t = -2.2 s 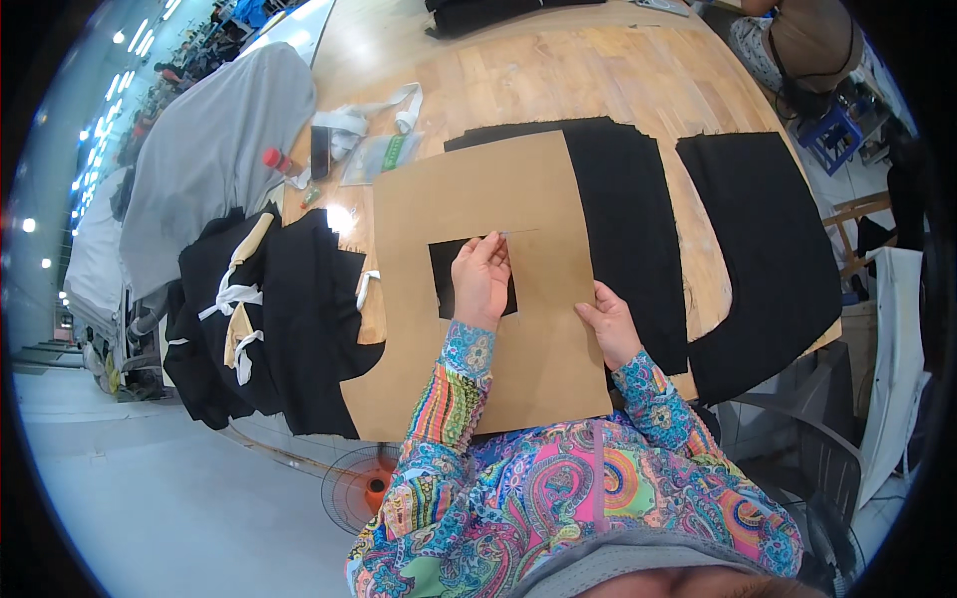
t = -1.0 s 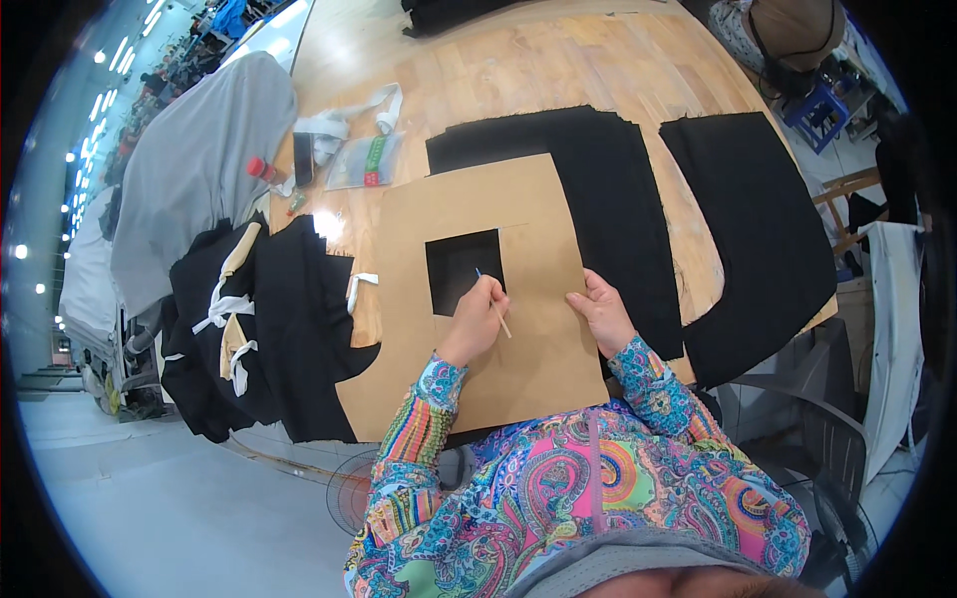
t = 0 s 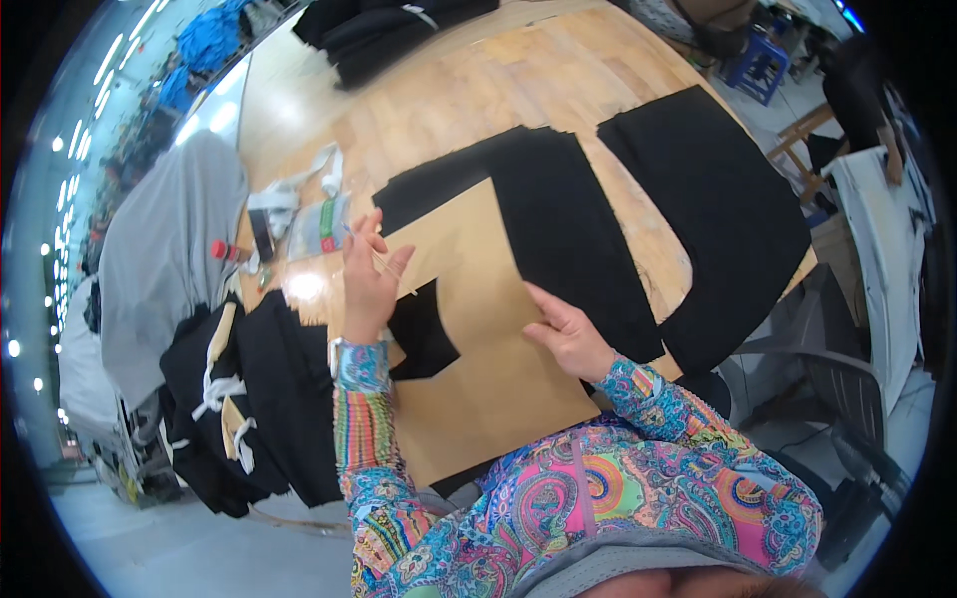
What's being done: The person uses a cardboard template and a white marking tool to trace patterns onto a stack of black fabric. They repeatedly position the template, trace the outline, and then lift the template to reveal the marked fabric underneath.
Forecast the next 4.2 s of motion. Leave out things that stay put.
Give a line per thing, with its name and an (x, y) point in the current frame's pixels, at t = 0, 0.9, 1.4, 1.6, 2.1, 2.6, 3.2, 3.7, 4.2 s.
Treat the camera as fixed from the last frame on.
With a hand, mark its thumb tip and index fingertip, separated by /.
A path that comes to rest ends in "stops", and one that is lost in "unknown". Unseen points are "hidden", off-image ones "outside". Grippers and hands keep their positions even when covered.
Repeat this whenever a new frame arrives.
brown cardboard template with pocket cutout: (464, 351) (515, 312) (520, 311) (521, 311) (498, 315) (491, 312) (492, 312) (497, 312) (503, 312)
thin white marking pen: (365, 244) (492, 155) (499, 154) (499, 153) (489, 156) stops
left hand: (406, 246)/(382, 244) (504, 156)/(494, 147) stops
right hand: (528, 330)/(515, 283) (592, 297)/(593, 258) (604, 295)/(601, 264) (605, 294)/(603, 263) (606, 378)/(596, 367) (597, 387)/(586, 376) (600, 386)/(587, 375) (607, 379)/(596, 370) (609, 379)/(598, 371)

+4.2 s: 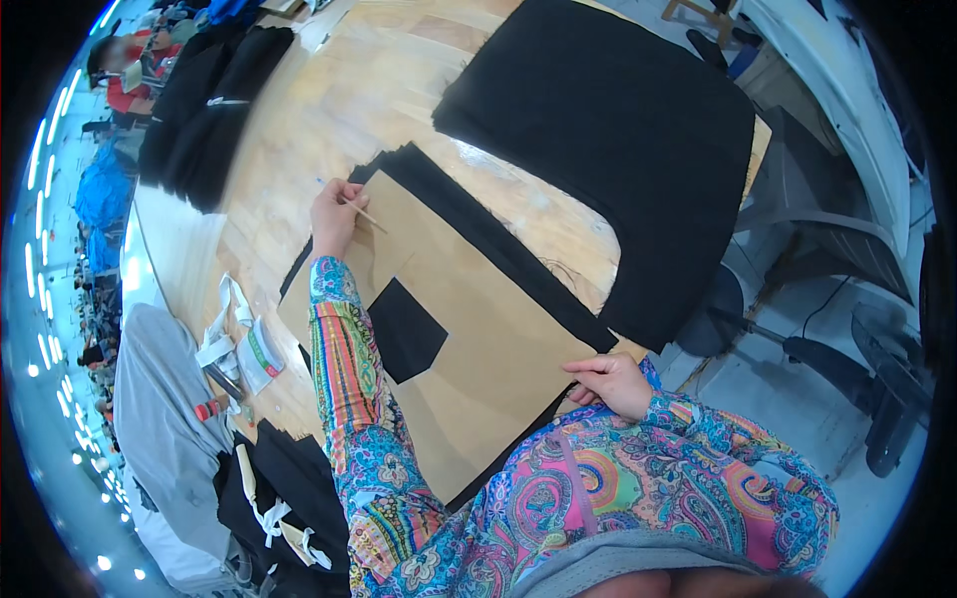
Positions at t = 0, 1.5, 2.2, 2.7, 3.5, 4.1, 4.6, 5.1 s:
brown cardboard template with pocket cutout: (444, 354) (452, 350) (460, 342) stops
thin white marking pen: (351, 206) (355, 203) (368, 194) (361, 190) (373, 281) (376, 285) (338, 340) (341, 337)
left hand: (366, 197)/(355, 199) (367, 197)/(362, 191) (376, 192)/(369, 187) (371, 187)/(364, 179) (390, 274)/(390, 269) (389, 276)/(387, 273) (351, 328)/(351, 324) (354, 326)/(352, 322)
right hand: (576, 374)/(563, 369) (586, 368)/(572, 362) (489, 316)/(457, 276) (495, 295)/(441, 260) (464, 274)/(428, 257) (462, 276)/(425, 262) (467, 272)/(427, 261) (476, 271)/(425, 263)

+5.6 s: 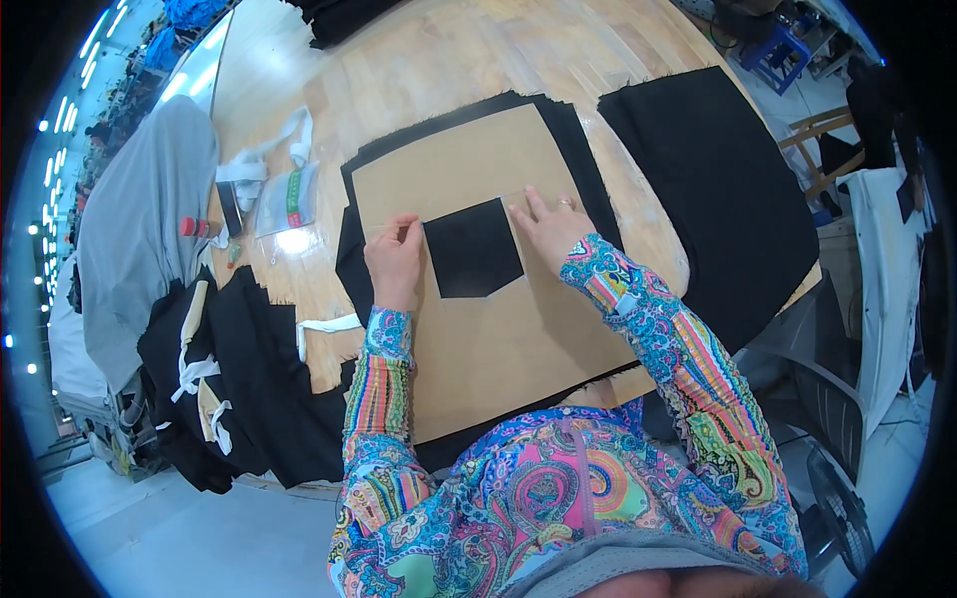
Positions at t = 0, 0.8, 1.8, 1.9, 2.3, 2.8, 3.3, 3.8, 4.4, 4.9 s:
thin white marking pen: (393, 226) (390, 228) (424, 293) (428, 300) (451, 304) (412, 301) (484, 287) (484, 287) (454, 306) (467, 207)
left hand: (414, 221)/(412, 219) (409, 223)/(408, 220) (437, 297)/(437, 292) (452, 299)/(453, 294) (474, 299)/(473, 292) (431, 298)/(429, 293) (506, 285)/(506, 278) (512, 282)/(512, 275) (474, 302)/(473, 295) (484, 204)/(482, 200)
right hand: (560, 244)/(517, 206) (555, 241)/(518, 206) (553, 238)/(518, 205) (553, 239)/(518, 205) (551, 239)/(519, 206) (555, 238)/(520, 206) (550, 238)/(519, 205) (544, 237)/(514, 206) stops

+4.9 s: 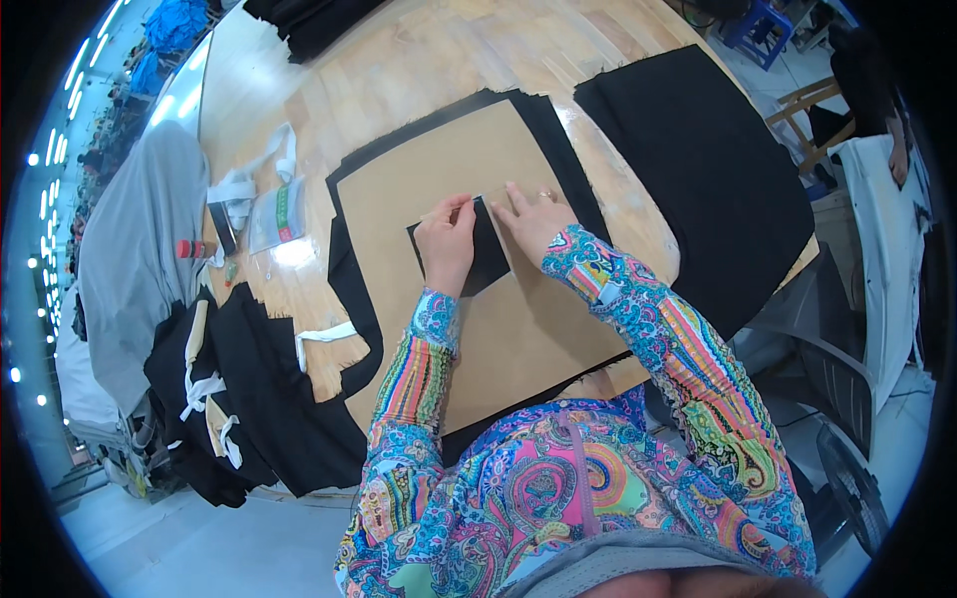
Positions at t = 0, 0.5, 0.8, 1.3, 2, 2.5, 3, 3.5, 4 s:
brown cardboard template with pocket cutout: (484, 292) (484, 292) (484, 292) (484, 292) (488, 286) (330, 313) (276, 384) (276, 392) (276, 392)
thin white marking pen: (450, 209) (451, 212) (468, 248) (394, 318) (381, 324) (257, 379) (261, 435) (474, 385) (453, 384)
black fabric panel: (481, 265) (481, 265) (481, 265) (481, 265) (481, 265) (481, 265) (471, 291) stops
left hand: (467, 205)/(464, 201) (471, 201)/(470, 197) (490, 245)/(490, 240) (412, 302)/(408, 296) (387, 312)/(383, 313) (274, 372)/(273, 381) (262, 425)/(260, 419) (491, 384)/(489, 379) (472, 376)/(475, 370)
right hand: (526, 228)/(498, 203) (524, 231)/(498, 203) (523, 232)/(497, 204) (536, 233)/(512, 206) (604, 314)/(608, 273) (603, 320)/(611, 290) (603, 334)/(611, 314) (606, 323)/(616, 321) (557, 363)/(542, 368)

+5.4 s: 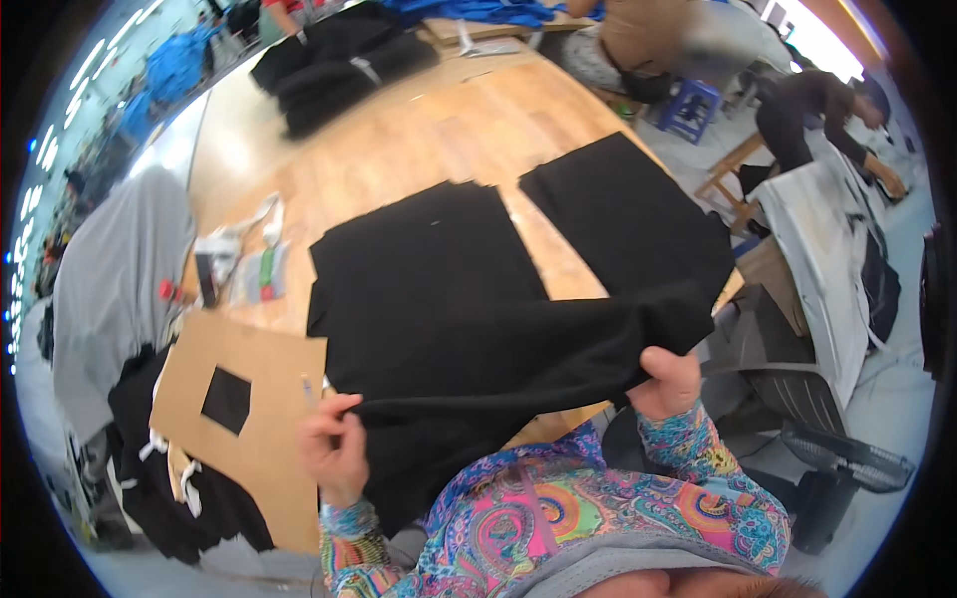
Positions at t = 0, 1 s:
thin white marking pen: (314, 411) (635, 322)
black fabric panel: (501, 359) (676, 202)
left hand: (353, 413)/(339, 424) (647, 328)/(655, 324)
right hand: (642, 347)/(638, 295) (704, 230)/(707, 213)

